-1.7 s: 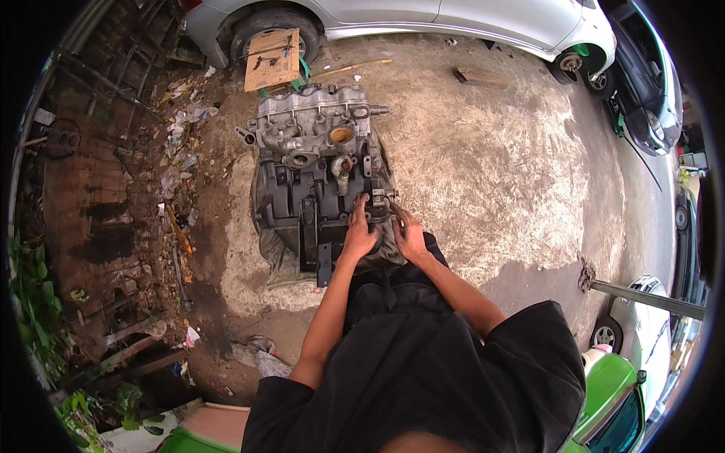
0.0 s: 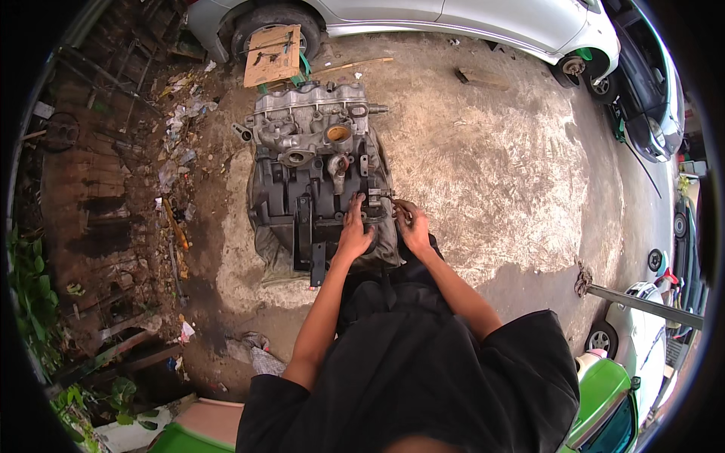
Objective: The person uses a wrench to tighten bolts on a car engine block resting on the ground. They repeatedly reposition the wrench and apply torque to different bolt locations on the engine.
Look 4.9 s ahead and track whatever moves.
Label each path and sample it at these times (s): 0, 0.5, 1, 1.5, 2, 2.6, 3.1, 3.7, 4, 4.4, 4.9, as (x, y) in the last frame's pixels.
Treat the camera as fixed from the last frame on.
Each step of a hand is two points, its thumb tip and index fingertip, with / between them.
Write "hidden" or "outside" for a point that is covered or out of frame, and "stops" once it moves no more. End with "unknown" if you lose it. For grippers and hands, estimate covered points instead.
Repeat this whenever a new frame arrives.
metal wrench: (400, 206) (392, 214) (390, 219) (387, 221) (390, 208) (401, 183) (401, 204) (391, 213) (390, 215) (387, 219) (389, 171)
right hand: (399, 212)/(395, 203) (391, 222)/(388, 206) (389, 228)/(387, 211) (385, 232)/(385, 212) (385, 208)/(386, 197) (398, 184)/(400, 185) (398, 207)/(393, 199) (390, 223)/(387, 206) (390, 227)/(387, 209) (386, 231)/(382, 209) (384, 172)/(389, 176)

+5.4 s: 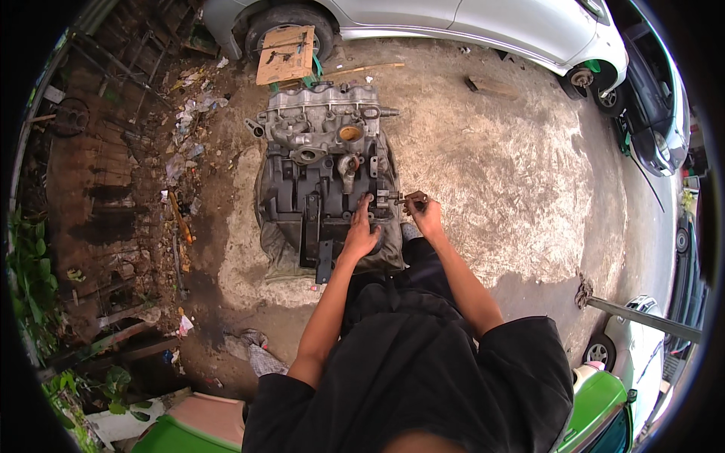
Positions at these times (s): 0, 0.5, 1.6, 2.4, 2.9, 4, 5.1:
metal wrench: (412, 199) (402, 211) (394, 221) (409, 194) (401, 212) (394, 221) (409, 203)
right hand: (407, 200)/(407, 198) (401, 213)/(398, 202) (389, 230)/(392, 212) (407, 192)/(406, 190) (400, 217)/(396, 205) (391, 229)/(392, 208) (410, 205)/(410, 203)

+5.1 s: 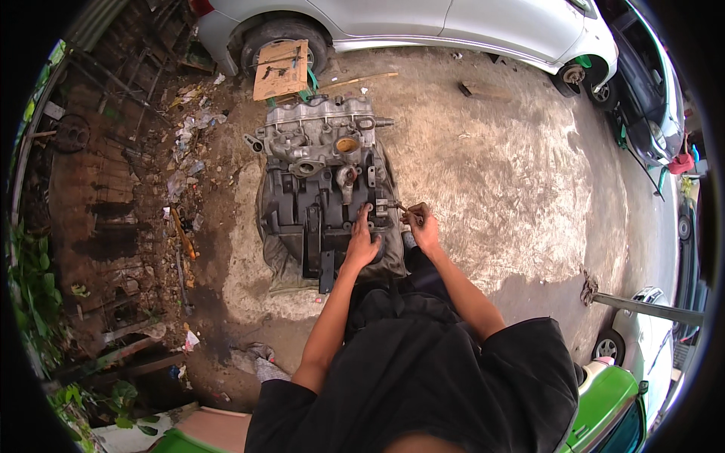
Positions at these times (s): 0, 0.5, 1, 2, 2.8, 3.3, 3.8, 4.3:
metal wrench: (408, 211) (401, 223) (396, 228) (396, 186) (404, 224) (396, 230) (394, 218) (400, 176)
right hand: (409, 212)/(409, 211) (399, 228)/(398, 213) (391, 238)/(396, 215) (392, 188)/(396, 186) (402, 228)/(398, 222) (392, 236)/(391, 224) (390, 218)/(390, 211) (400, 180)/(404, 179)

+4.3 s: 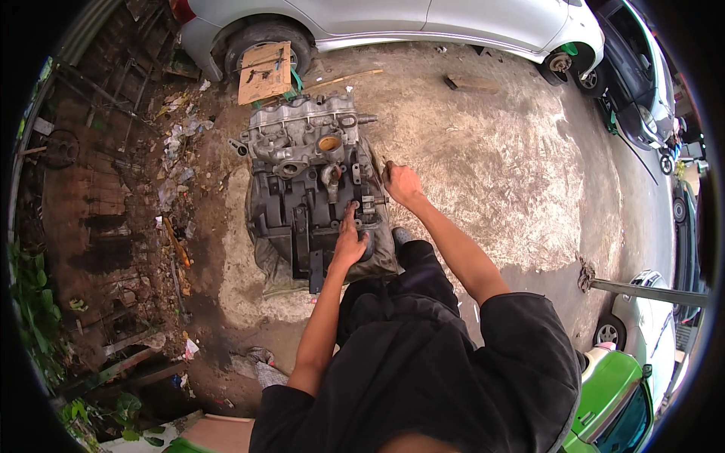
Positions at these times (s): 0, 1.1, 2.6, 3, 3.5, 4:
metal wrench: (386, 172) (387, 219) (383, 221) (382, 220) (385, 225) (385, 182)
right hand: (386, 175)/(391, 175) (388, 227)/(385, 212) (385, 235)/(384, 217) (385, 234)/(385, 215) (382, 229)/(380, 212) (382, 180)/(385, 184)

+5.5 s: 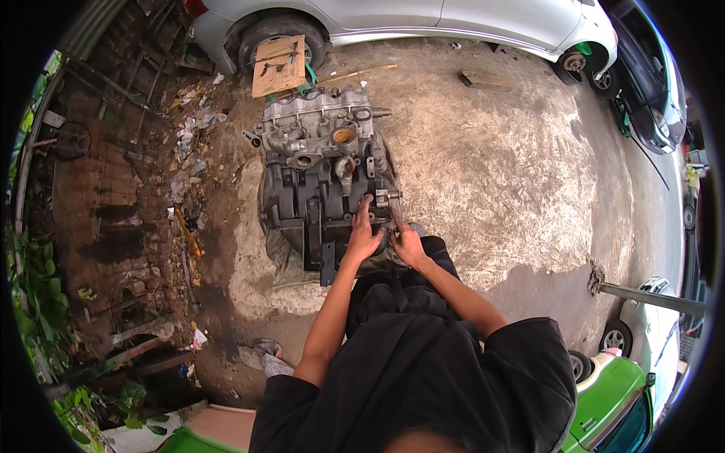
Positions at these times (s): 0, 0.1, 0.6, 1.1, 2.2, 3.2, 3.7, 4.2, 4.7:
metal wrench: (395, 221) (396, 220) (400, 188) (403, 177) (402, 214) (396, 218) (399, 170) (413, 196) (402, 213)
right hand: (392, 234)/(394, 204) (391, 234)/(394, 204) (391, 185)/(396, 183) (400, 173)/(405, 176) (397, 219)/(399, 202) (393, 228)/(395, 206) (392, 176)/(397, 175) (410, 194)/(406, 194) (399, 217)/(398, 202)

